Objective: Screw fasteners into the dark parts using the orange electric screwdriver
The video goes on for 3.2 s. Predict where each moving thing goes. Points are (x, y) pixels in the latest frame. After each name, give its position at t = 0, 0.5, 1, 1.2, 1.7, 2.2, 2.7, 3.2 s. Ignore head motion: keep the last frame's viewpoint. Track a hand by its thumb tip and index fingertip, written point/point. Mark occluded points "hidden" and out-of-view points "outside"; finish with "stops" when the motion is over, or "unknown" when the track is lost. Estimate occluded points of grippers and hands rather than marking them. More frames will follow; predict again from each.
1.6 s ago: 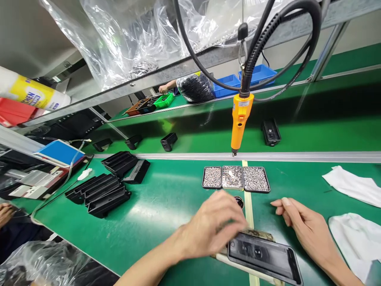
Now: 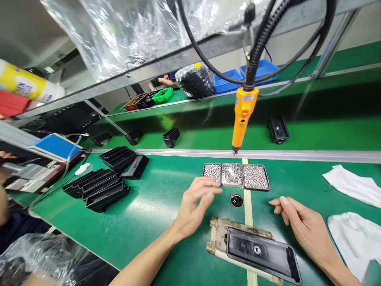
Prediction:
orange electric screwdriver: (243, 117) (243, 117) (243, 117) (244, 118) (241, 148) (227, 165) (213, 172) (212, 175)
small silver screw: hidden hidden hidden hidden (229, 189) (227, 195) stops
left hand: (214, 194)/(224, 193) (217, 178)/(216, 175) (213, 172)/(217, 175) (213, 176)/(217, 179) (230, 192)/(231, 190) (233, 197)/(230, 185) (230, 196)/(226, 180) (233, 197)/(231, 181)

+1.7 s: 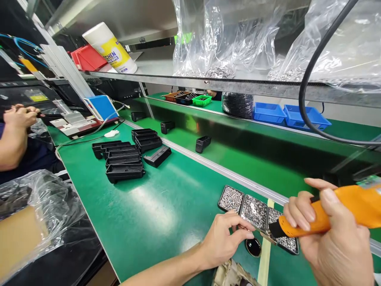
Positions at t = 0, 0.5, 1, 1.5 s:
orange electric screwdriver: (330, 212) (303, 222) (288, 224) (281, 224)
small silver screw: (254, 230) (250, 236) (248, 236) (245, 235)
left hand: (254, 234)/(256, 233) (258, 243)/(258, 227) (253, 238)/(254, 219) (257, 242)/(258, 222)
right hand: (321, 190)/(309, 183) (308, 196)/(298, 199) (292, 201)/(287, 202) (294, 200)/(287, 203)

